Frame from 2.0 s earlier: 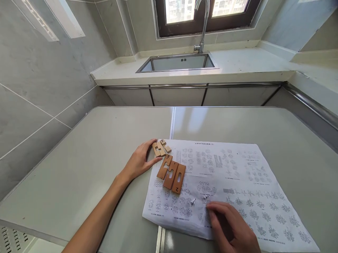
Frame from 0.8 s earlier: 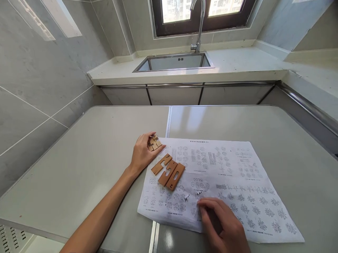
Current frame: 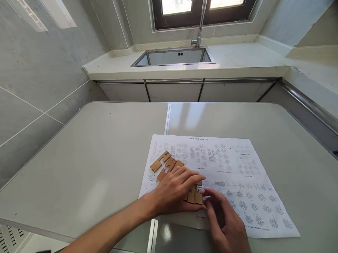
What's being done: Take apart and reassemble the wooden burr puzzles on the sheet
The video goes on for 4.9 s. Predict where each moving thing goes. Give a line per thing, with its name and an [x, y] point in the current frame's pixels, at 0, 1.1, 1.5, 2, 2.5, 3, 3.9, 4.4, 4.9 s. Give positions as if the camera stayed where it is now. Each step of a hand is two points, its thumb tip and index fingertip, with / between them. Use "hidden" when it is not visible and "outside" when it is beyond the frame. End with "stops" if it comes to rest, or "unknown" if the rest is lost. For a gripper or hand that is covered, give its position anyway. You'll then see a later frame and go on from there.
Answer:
small pale notched wooden bar: [191, 194] [192, 196] [191, 191] [197, 191] [199, 185] [192, 174] stops
small pale notched wooden bar marked 3: [199, 193] [200, 194] [201, 192] [205, 202] [213, 192] [208, 182] [193, 170] stops
left hand: [207, 209]/[207, 181] [200, 212]/[203, 180] [190, 208]/[191, 180] [201, 225]/[202, 181] [206, 210]/[203, 173] [200, 194]/[195, 162] [200, 194]/[193, 164] stops
right hand: [210, 203]/[205, 193] [201, 205]/[206, 194] [202, 203]/[206, 196] [202, 203]/[205, 194] [214, 201]/[216, 193] [212, 193]/[215, 183] [196, 172]/[196, 168] stops

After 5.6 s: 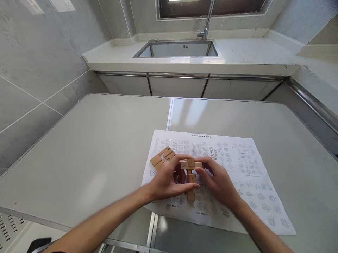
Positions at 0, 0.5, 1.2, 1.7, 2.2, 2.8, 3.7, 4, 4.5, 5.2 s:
small pale notched wooden bar: [192, 171] [191, 171] [191, 170] [191, 169] [191, 168] [189, 168] [197, 180] [192, 171] [190, 169] [192, 174]
small pale notched wooden bar marked 3: [191, 165] [191, 166] [191, 164] [191, 164] [190, 163] [190, 164] [197, 174] [191, 164] [188, 162] [188, 168]
small pale notched wooden bar marked 2: [191, 195] [191, 195] [191, 195] [191, 195] [191, 195] [199, 178] [208, 157] [208, 159] [201, 165] [198, 169]
left hand: [199, 189]/[192, 162] [199, 189]/[192, 162] [200, 188]/[191, 162] [201, 187]/[191, 162] [200, 184]/[191, 162] [197, 183]/[193, 158] [208, 201]/[199, 167] [202, 186]/[193, 158] [201, 184]/[190, 155] [200, 188]/[194, 161]
right hand: [197, 167]/[193, 165] [197, 166]/[194, 166] [196, 166]/[194, 165] [197, 165]/[194, 166] [198, 164]/[195, 163] [188, 185]/[186, 179] [216, 151]/[216, 154] [215, 154]/[215, 157] [203, 166]/[205, 165] [200, 172]/[199, 170]

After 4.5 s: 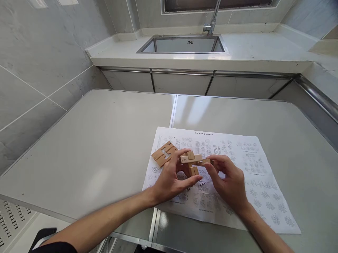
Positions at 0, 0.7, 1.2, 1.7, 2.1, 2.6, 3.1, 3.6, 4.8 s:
small pale notched wooden bar: [192, 165] [194, 171] [197, 175] [200, 174] [197, 171] [198, 169] [238, 147] [249, 143] [249, 143]
small pale notched wooden bar marked 3: [191, 159] [190, 164] [193, 169] [195, 168] [194, 171] [195, 170] [238, 147] [249, 143] [249, 143]
small pale notched wooden bar marked 2: [204, 162] [201, 166] [202, 173] [203, 172] [202, 177] [201, 173] [238, 147] [249, 143] [249, 143]
left hand: [203, 181]/[192, 152] [202, 185]/[197, 158] [206, 189]/[200, 163] [208, 197]/[201, 160] [206, 194]/[202, 162] [204, 188]/[202, 156] [198, 177]/[199, 165] [195, 178]/[201, 178] [178, 155]/[181, 143]
right hand: [206, 164]/[208, 162] [202, 169]/[201, 167] [202, 176]/[201, 174] [207, 167]/[202, 170] [209, 166]/[208, 184] [208, 162]/[212, 188] [226, 148]/[231, 157] [221, 148]/[224, 159] [228, 149]/[226, 144]

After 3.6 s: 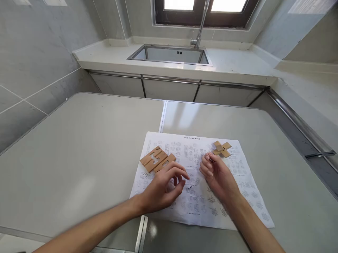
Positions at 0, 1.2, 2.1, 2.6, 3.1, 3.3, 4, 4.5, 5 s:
flat brown slotted wooden piece marked 3: [151, 156] [151, 156] [151, 156] [165, 162] [163, 160] [165, 155] [182, 167] [181, 167] [179, 167]
flat brown slotted wooden piece marked 2: [165, 164] [165, 164] [165, 164] [181, 169] [185, 163] [187, 162] [190, 163] [190, 163] [189, 165]
left hand: [184, 183]/[189, 183] [168, 161]/[171, 148] [161, 151]/[166, 149] [168, 165]/[159, 162] [165, 163]/[158, 165] [168, 158]/[162, 162] [178, 164]/[178, 171] [178, 163]/[176, 170] [177, 162]/[174, 170]
right hand: [207, 153]/[210, 163] [213, 153]/[212, 149] [176, 186]/[177, 159] [181, 178]/[181, 158] [184, 172]/[189, 157] [184, 172]/[191, 157] [198, 176]/[194, 157] [199, 176]/[195, 158] [197, 178]/[194, 159]

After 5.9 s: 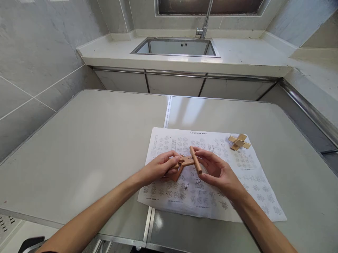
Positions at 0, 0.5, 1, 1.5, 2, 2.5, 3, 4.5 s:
flat brown slotted wooden piece marked 3: [186, 162] [187, 165] [190, 162] [193, 165] [194, 166] [196, 166] [197, 168] [183, 145]
flat brown slotted wooden piece marked 2: [196, 160] [191, 166] [194, 162] [190, 167] [187, 169] [187, 169] [188, 170] [181, 149]
left hand: [184, 157]/[179, 165] [186, 160]/[180, 166] [185, 158]/[178, 168] [186, 161]/[179, 172] [188, 163]/[182, 175] [187, 162]/[189, 173] [186, 162]/[188, 173] [182, 152]/[179, 159]
right hand: [198, 176]/[195, 156] [192, 184]/[190, 161] [193, 180]/[196, 154] [191, 186]/[193, 158] [188, 187]/[192, 156] [187, 188]/[192, 157] [189, 189]/[192, 157] [185, 177]/[178, 170]

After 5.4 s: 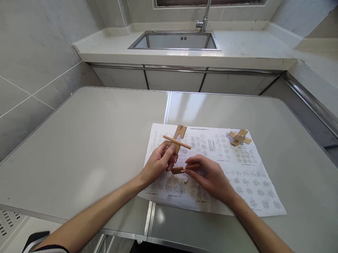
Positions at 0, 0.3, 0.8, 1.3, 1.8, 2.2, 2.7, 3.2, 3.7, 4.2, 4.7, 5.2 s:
flat brown slotted wooden piece marked 3: [178, 138] [178, 138] [180, 140] [181, 141] [187, 146] [189, 147] [192, 150] [193, 152] [191, 150] stops
flat brown slotted wooden piece marked 1: [185, 169] [195, 165] [211, 154] [214, 146] [204, 156] [199, 162] [200, 167] [200, 165] [198, 164] [193, 158] stops
flat brown slotted wooden piece marked 2: [177, 142] [177, 142] [179, 143] [179, 144] [185, 151] [182, 150] [184, 153] [184, 154] [183, 153] stops
left hand: [177, 145]/[175, 153] [176, 145]/[174, 154] [178, 146]/[175, 155] [179, 147]/[177, 154] [183, 153]/[182, 161] [185, 155]/[185, 162] [188, 159]/[191, 165] [188, 159]/[190, 168] [186, 159]/[191, 166] [186, 158]/[189, 165] [187, 162]/[190, 169] [187, 161]/[190, 161]
right hand: [187, 170]/[187, 166] [197, 158]/[197, 159] [214, 145]/[203, 151] [214, 146]/[203, 143] [202, 156]/[192, 154] [199, 164]/[188, 162] [200, 169]/[188, 166] [202, 168]/[189, 160] [204, 164]/[191, 157] [201, 161]/[191, 156] [197, 160]/[191, 162] [198, 160]/[191, 162]

